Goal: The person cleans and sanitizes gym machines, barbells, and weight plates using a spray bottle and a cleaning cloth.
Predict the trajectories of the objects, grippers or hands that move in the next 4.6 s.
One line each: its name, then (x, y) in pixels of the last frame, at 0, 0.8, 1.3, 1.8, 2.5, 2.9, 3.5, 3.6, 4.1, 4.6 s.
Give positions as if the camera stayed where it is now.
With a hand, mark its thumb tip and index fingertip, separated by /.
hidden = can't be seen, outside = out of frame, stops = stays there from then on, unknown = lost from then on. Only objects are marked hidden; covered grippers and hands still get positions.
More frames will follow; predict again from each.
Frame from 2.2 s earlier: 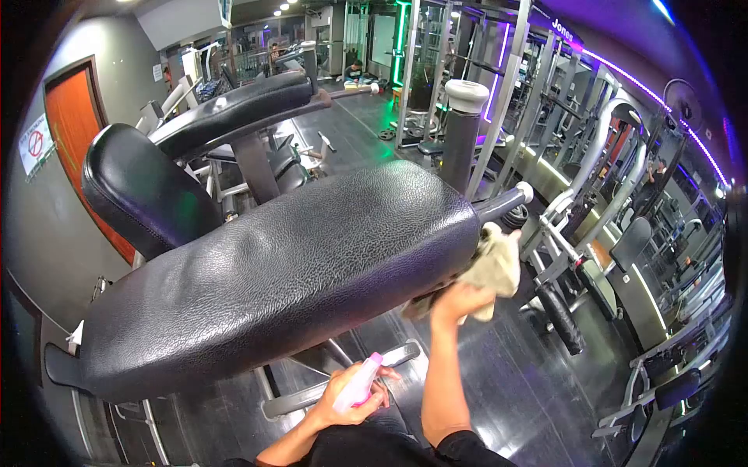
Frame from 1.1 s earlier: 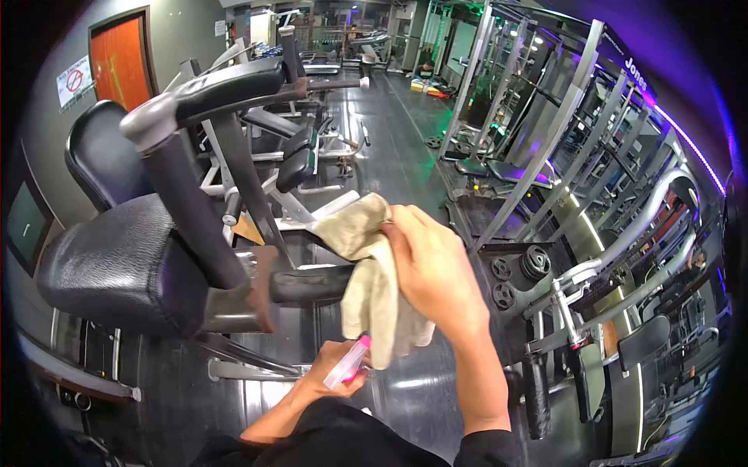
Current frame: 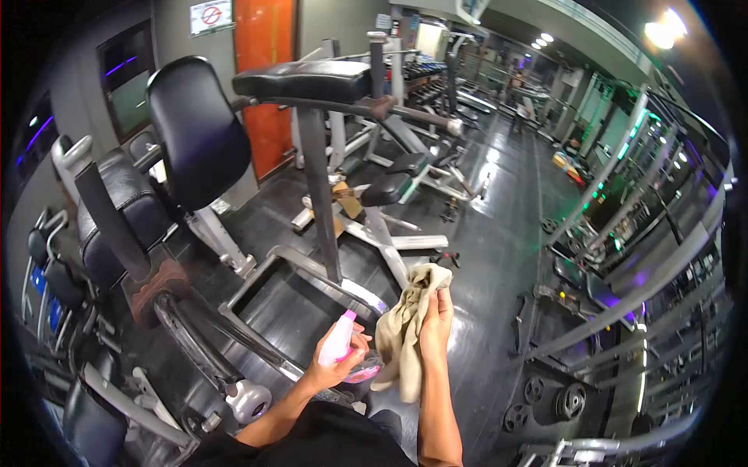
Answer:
pink and white spray bottle: (347, 353) (353, 282) (343, 257) (241, 187) (196, 208) (187, 214) (242, 231) (246, 231) (247, 236) (250, 247)
beige cleaning cloth: (407, 323) (365, 271) (340, 254) (303, 253) (235, 203) (191, 207) (138, 209) (133, 178) (138, 198) (177, 255)
left hand: (365, 352)/(362, 330) (361, 270)/(338, 261) (361, 257)/(335, 240) (250, 180)/(232, 166) (202, 203)/(179, 200) (197, 205)/(174, 209) (248, 220)/(223, 222) (252, 222)/(226, 221) (256, 228)/(231, 219) (258, 236)/(234, 229)
right hand: (430, 289)/(428, 274) (365, 266)/(353, 270) (347, 266)/(334, 268) (301, 235)/(293, 240) (245, 179)/(227, 187) (193, 177)/(174, 193) (138, 216)/(128, 201) (130, 179)/(127, 177) (130, 194)/(124, 182) (176, 260)/(171, 246)

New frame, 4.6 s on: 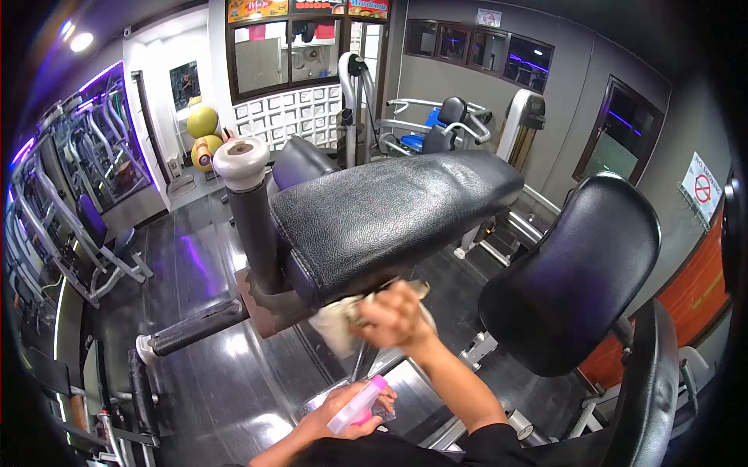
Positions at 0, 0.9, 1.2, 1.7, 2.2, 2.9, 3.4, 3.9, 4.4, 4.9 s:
pink and white spray bottle: (361, 409) (352, 432) (350, 432) (361, 423) (360, 413) (384, 401) (392, 390) (379, 380) (382, 390) (384, 398)
beige cleaning cloth: (351, 320) (398, 289) (436, 261) (399, 276) (405, 279) (463, 239) (474, 242) (522, 185) (480, 228) (472, 240)
left hand: (381, 418)/(389, 392) (368, 437)/(372, 416) (368, 438)/(369, 416) (376, 430)/(381, 406) (375, 423)/(379, 398) (395, 411)/(404, 387) (403, 400)/(413, 377) (390, 394)/(399, 368) (390, 402)/(404, 382) (391, 411)/(407, 391)
right hand: (349, 317)/(360, 312) (406, 271)/(408, 266) (450, 245)/(446, 242) (385, 297)/(385, 278) (411, 284)/(421, 269) (452, 253)/(467, 234) (461, 255)/(475, 238) (530, 168)/(533, 161) (477, 240)/(495, 220) (463, 244)/(479, 227)

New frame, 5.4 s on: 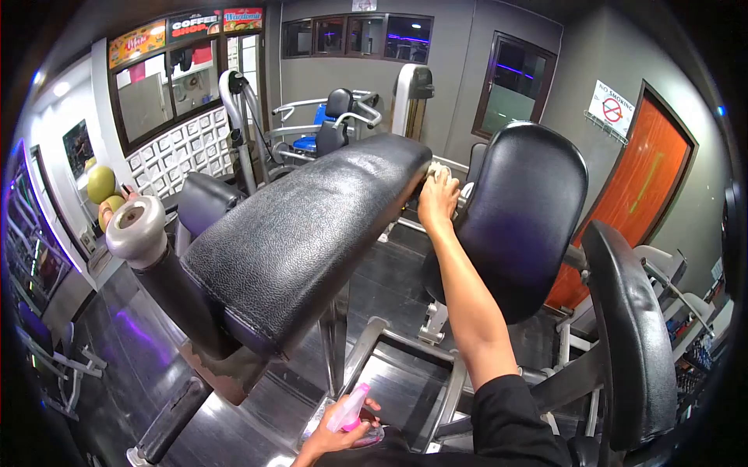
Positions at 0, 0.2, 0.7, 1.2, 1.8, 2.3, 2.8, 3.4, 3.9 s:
pink and white spray bottle: (354, 416) (354, 413) (345, 403) (354, 393) (346, 405) (331, 435) (323, 427) (315, 429) (310, 444)
beige cleaning cloth: (435, 175) (438, 188) (459, 195) (433, 194) (384, 243) (338, 303) (351, 300) (353, 289) (350, 284)
left hand: (370, 423)/(371, 400) (369, 421)/(370, 399) (358, 410)/(358, 386) (367, 399)/(370, 374) (362, 411)/(361, 388) (349, 447)/(350, 421) (337, 436)/(336, 412) (330, 435)/(325, 412) (326, 449)/(319, 429)
right hand: (429, 189)/(434, 173) (431, 213)/(439, 193) (455, 208)/(464, 200) (425, 189)/(435, 168) (370, 264)/(375, 235) (324, 327)/(318, 324) (324, 318)/(319, 297) (342, 289)/(357, 263) (341, 282)/(359, 256)

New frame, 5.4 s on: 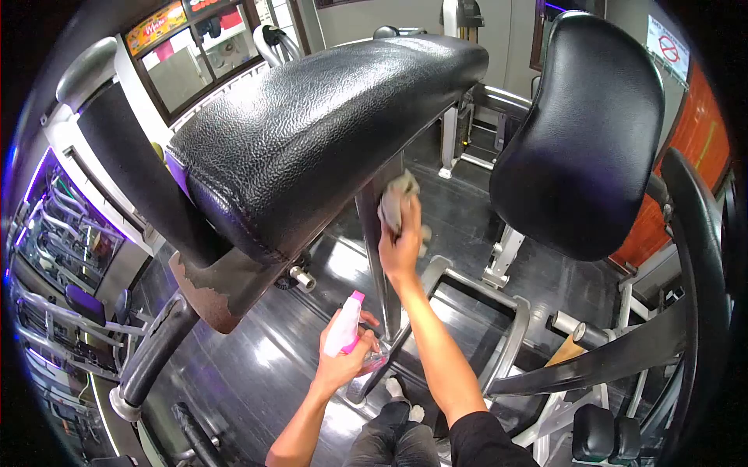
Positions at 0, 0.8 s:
beige cleaning cloth: (399, 201) (413, 212)

